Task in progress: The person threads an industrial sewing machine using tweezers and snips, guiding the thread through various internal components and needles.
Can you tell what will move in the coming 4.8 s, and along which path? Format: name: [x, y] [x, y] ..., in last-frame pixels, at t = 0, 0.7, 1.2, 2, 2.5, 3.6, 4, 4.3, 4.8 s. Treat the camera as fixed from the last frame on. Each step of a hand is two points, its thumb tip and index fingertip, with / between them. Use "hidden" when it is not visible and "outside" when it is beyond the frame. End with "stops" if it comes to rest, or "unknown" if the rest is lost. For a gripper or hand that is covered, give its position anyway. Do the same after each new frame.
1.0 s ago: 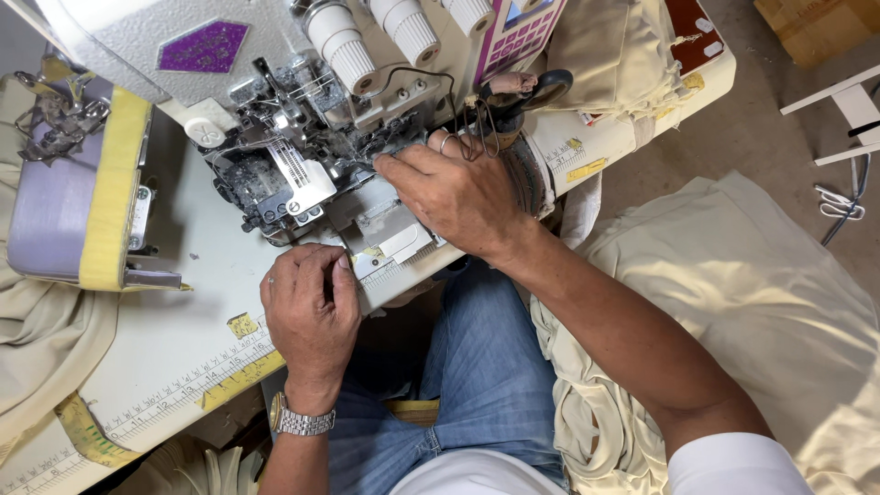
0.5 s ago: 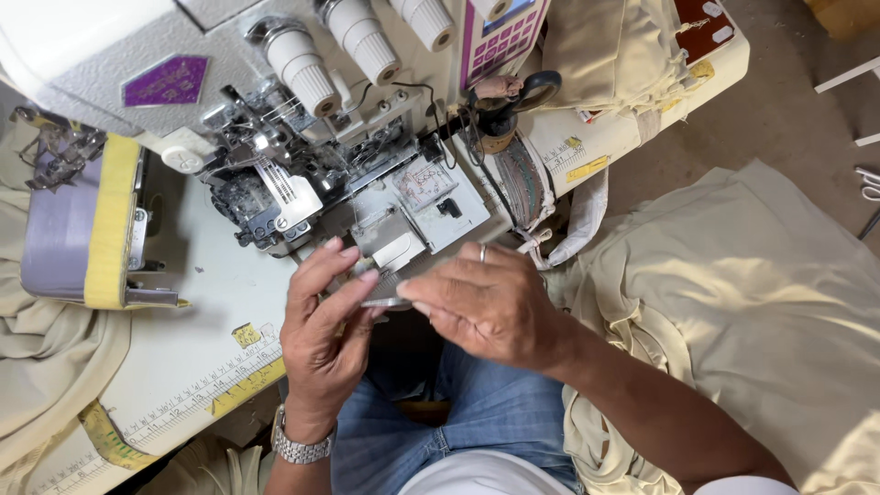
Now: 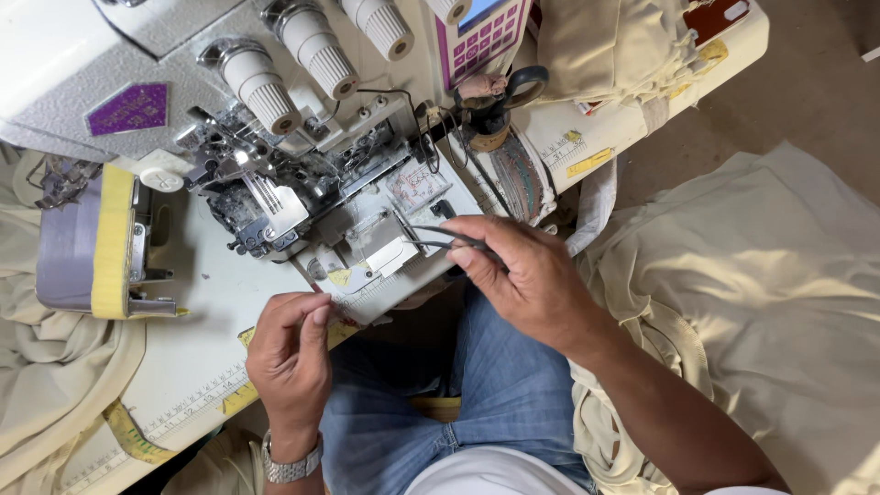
curved metal tweezers: [451, 239] [482, 244] [449, 250] [371, 286] [373, 290] [344, 181] [337, 176] [334, 173] [330, 171]
thin white sewing thread: [334, 286] [365, 258] [340, 252] [331, 279] [336, 283] [315, 174] [303, 168] [300, 165] [295, 164]
left hand: [323, 307]/[328, 301] [361, 266]/[365, 266] [325, 304]/[330, 296] [332, 288]/[343, 280] [341, 289]/[351, 284] [334, 285]/[332, 271] [334, 281]/[342, 281] stops
right hand: [454, 258]/[445, 226] [483, 253]/[470, 228] [445, 269]/[437, 235] [382, 298]/[369, 272] [383, 296]/[370, 276] [350, 188]/[350, 186] [344, 182]/[346, 185] [342, 181]/[347, 185] [338, 177]/[340, 183]

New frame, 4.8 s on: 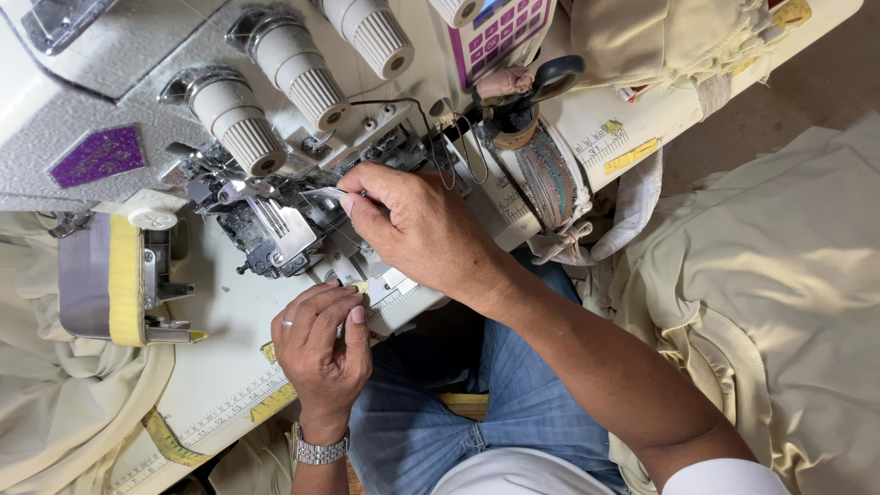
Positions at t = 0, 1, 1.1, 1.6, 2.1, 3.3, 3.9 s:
curved metal tweezers: [342, 194] [342, 192] [342, 191] [351, 192] [324, 201] [415, 245] [351, 183]
left hand: [353, 304]/[365, 303] [354, 303]/[364, 303] [354, 303]/[364, 303] [353, 302]/[365, 304] [354, 302]/[365, 304] [338, 303]/[342, 292] [341, 312]/[341, 304]
right hand: [351, 201]/[354, 206] [349, 198]/[354, 205] [348, 197]/[352, 204] [355, 205]/[356, 194] [329, 208]/[332, 204] [415, 269]/[394, 246] [358, 197]/[350, 186]

